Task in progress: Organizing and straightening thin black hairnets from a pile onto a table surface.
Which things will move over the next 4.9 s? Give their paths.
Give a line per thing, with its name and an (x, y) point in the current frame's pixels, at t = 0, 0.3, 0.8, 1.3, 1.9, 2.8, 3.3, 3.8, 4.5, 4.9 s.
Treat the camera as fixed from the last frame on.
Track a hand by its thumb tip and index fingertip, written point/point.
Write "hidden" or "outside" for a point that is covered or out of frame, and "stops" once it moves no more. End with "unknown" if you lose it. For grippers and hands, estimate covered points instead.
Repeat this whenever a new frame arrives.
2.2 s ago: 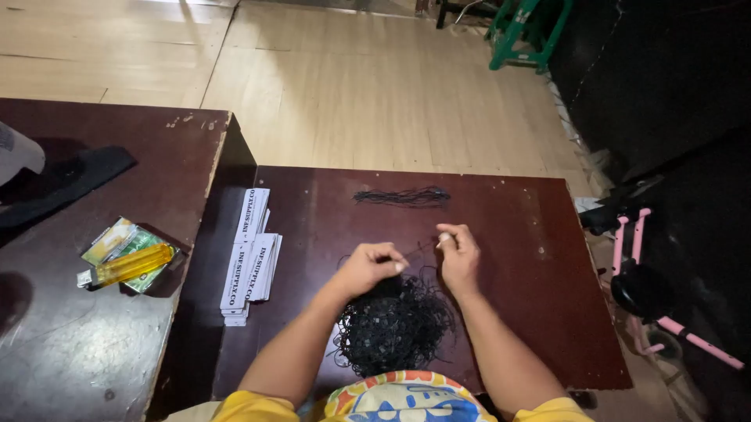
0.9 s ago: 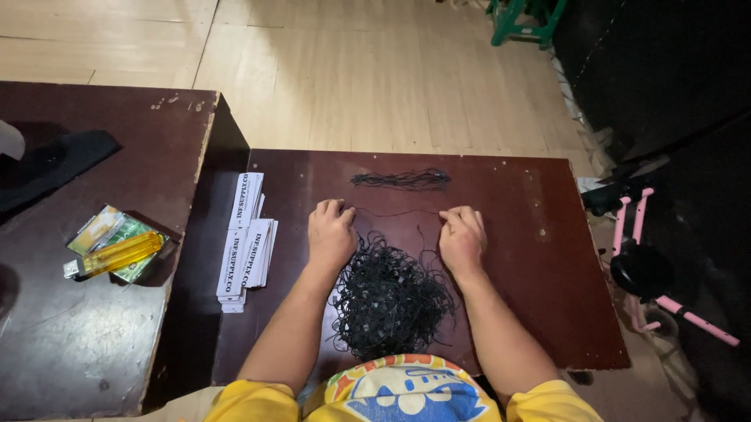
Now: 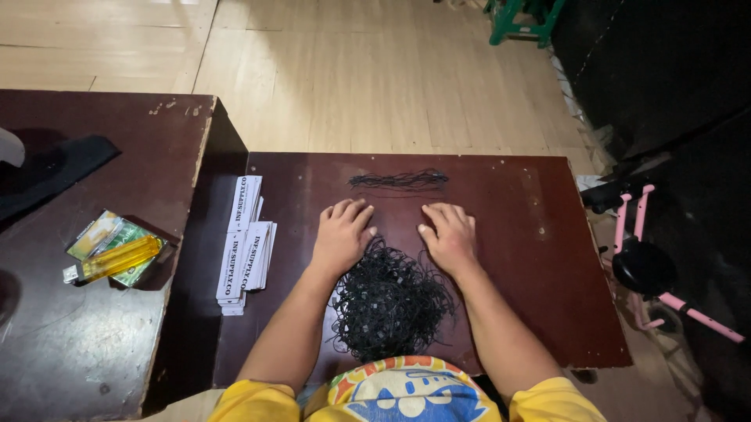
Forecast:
thin black hairnet strand: hidden hidden hidden hidden (403, 250) (418, 249) (418, 248) (396, 222) (399, 204) (398, 204)
left hand: (376, 231)/(372, 210) (384, 234)/(369, 204) (364, 224)/(363, 202) (360, 225)/(363, 213) (371, 225)/(375, 213) (407, 283)/(404, 279) (407, 275)/(412, 259) (360, 216)/(362, 207) (362, 228)/(358, 210) (360, 223)/(360, 224)
right hand: (420, 227)/(423, 209) (415, 227)/(422, 204) (425, 229)/(421, 222) (405, 248)/(408, 249) (415, 238)/(414, 241) (424, 227)/(419, 225) (425, 226)/(420, 224) (437, 223)/(434, 220) (431, 226)/(438, 207) (449, 223)/(452, 209)

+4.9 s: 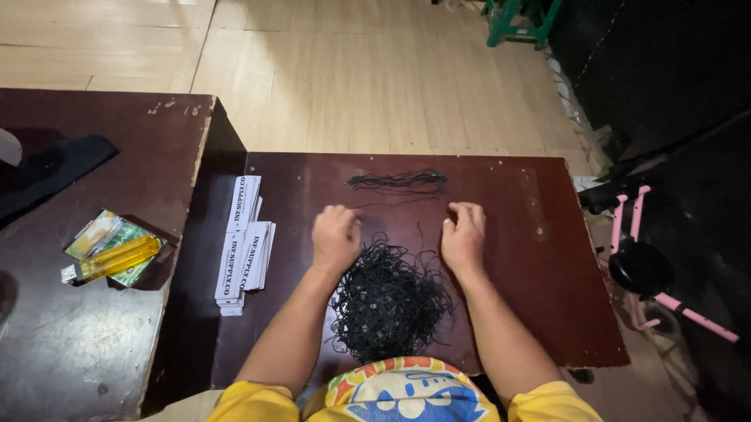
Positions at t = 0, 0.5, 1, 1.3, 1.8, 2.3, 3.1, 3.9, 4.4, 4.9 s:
thin black hairnet strand: (397, 203) (396, 197) (396, 187) hidden hidden hidden hidden hidden hidden hidden
thin black hairnet strand: hidden hidden hidden hidden hidden hidden hidden hidden (394, 239) (422, 237)
left hand: (359, 222)/(359, 223) (378, 234)/(373, 207) (391, 218)/(381, 198) (386, 216)/(378, 198) (384, 217)/(373, 196) (385, 221)/(379, 197) (341, 221)/(359, 204) (368, 249)/(360, 241) (397, 243)/(392, 233) (400, 257)/(403, 254)
right hand: (447, 223)/(450, 208) (430, 224)/(429, 207) (413, 214)/(414, 197) (433, 214)/(432, 201) (439, 215)/(436, 206) (435, 217)/(431, 203) (408, 242)/(407, 239) (412, 233)/(410, 230) (398, 248)/(396, 236) (440, 215)/(439, 214)

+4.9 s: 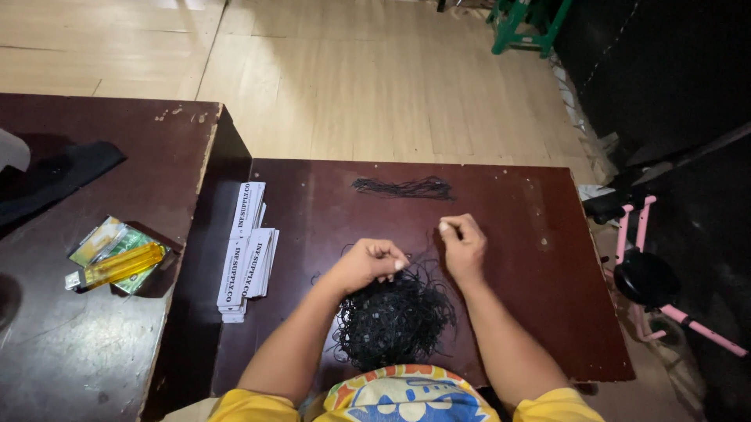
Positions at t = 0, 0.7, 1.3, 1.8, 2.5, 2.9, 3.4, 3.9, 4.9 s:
thin black hairnet strand: (426, 245) (428, 246) (409, 224) (403, 215) (403, 216) (402, 213) (401, 211) (403, 203) hidden
left hand: (403, 265)/(406, 262) (408, 267)/(412, 266) (368, 230)/(366, 229) (354, 219)/(350, 216) (361, 235)/(356, 226) (361, 234)/(351, 211) (384, 244)/(375, 220) (394, 243)/(387, 220) (371, 227)/(375, 215)
right hand: (444, 223)/(443, 222) (451, 226)/(451, 221) (461, 221)/(462, 218) (458, 219)/(459, 212) (449, 229)/(444, 223) (446, 228)/(452, 211) (432, 233)/(431, 223) (421, 235)/(423, 218) (414, 253)/(409, 248)

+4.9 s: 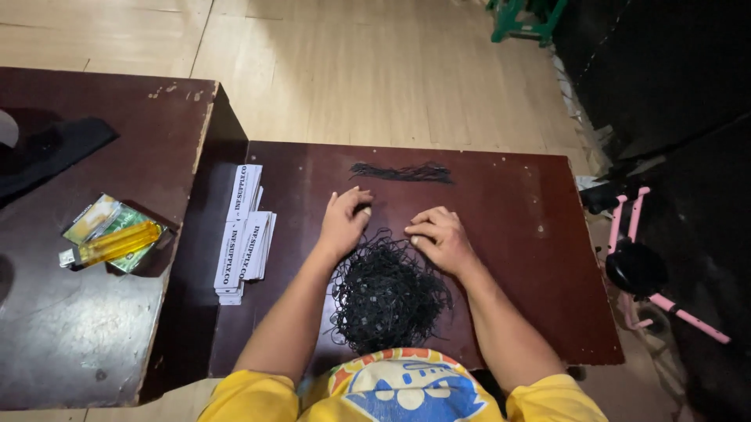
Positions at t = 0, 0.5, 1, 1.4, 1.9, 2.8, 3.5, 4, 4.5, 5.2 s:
thin black hairnet strand: hidden hidden hidden hidden hidden hidden (414, 241) (414, 239) (409, 242) (404, 212)
left hand: (369, 212)/(373, 200) (344, 207)/(349, 190) (351, 210)/(359, 195) (408, 259)/(410, 225) (396, 244)/(395, 240) (396, 235)/(402, 215) (404, 253)/(408, 252) (401, 257)/(398, 262) (411, 252)/(405, 209) (358, 212)/(357, 210)
right hand: (412, 239)/(407, 234) (396, 254)/(391, 246) (402, 240)/(400, 234) (405, 241)/(404, 235) (411, 231)/(409, 220) (406, 263)/(411, 259) (419, 234)/(419, 227) (427, 226)/(422, 223) (408, 237)/(411, 241) (456, 210)/(460, 209)

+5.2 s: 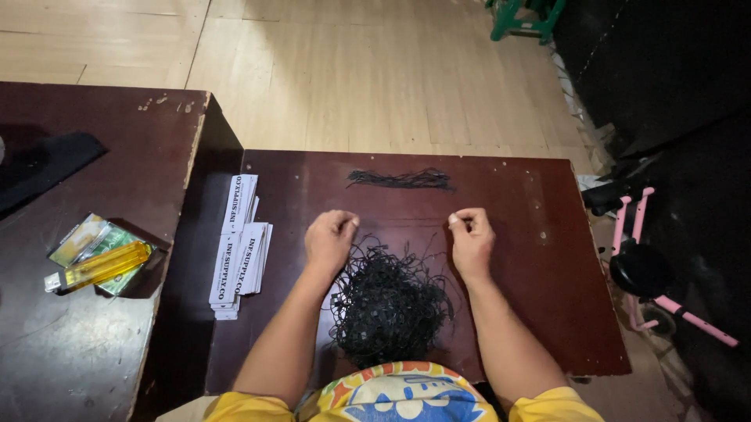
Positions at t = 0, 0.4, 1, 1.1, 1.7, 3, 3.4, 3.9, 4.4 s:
thin black hairnet strand: hidden hidden hidden hidden hidden hidden hidden (415, 234) (405, 216)
left hand: (356, 221)/(355, 220) (358, 215)/(355, 214) (359, 231)/(364, 215) (368, 234)/(365, 218) (369, 234)/(359, 212) (367, 208)/(348, 179) (374, 218)/(375, 208) (402, 246)/(407, 247) (363, 219)/(365, 216)
right hand: (456, 218)/(459, 217) (447, 219)/(445, 210) (440, 225)/(445, 207) (435, 225)/(442, 209) (436, 223)/(445, 206) (434, 218)/(438, 203) (383, 252)/(390, 249) (431, 218)/(432, 218) (453, 215)/(452, 209)

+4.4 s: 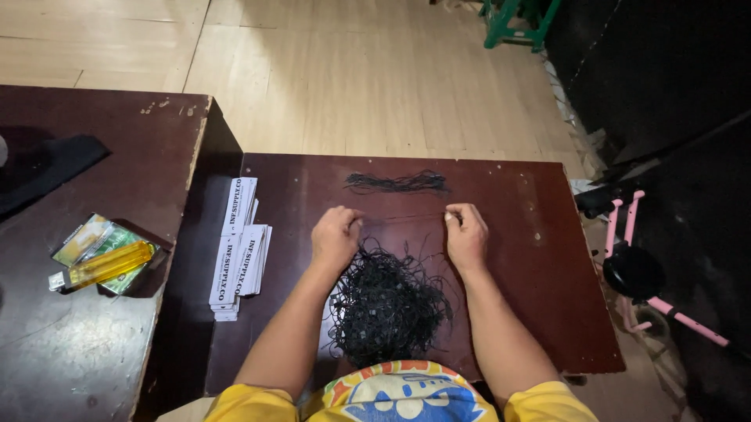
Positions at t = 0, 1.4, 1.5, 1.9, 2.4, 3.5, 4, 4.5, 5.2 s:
thin black hairnet strand: (402, 217) (399, 202) (399, 198) (400, 195) (398, 194) hidden hidden hidden hidden
thin black hairnet strand: hidden hidden hidden hidden hidden hidden (395, 274) (402, 266) (406, 241)
left hand: (361, 221)/(363, 217) (374, 226)/(352, 203) (375, 226)/(353, 202) (372, 222)/(353, 190) (384, 232)/(372, 203) (374, 224)/(367, 216) (394, 239)/(397, 229) (403, 267)/(406, 241) (391, 254)/(389, 262)
right hand: (450, 216)/(449, 210) (437, 220)/(444, 206) (434, 219)/(444, 203) (439, 215)/(452, 193) (416, 230)/(420, 207) (396, 301)/(395, 290) (395, 290)/(392, 287) (404, 260)/(398, 256) (429, 230)/(423, 222)

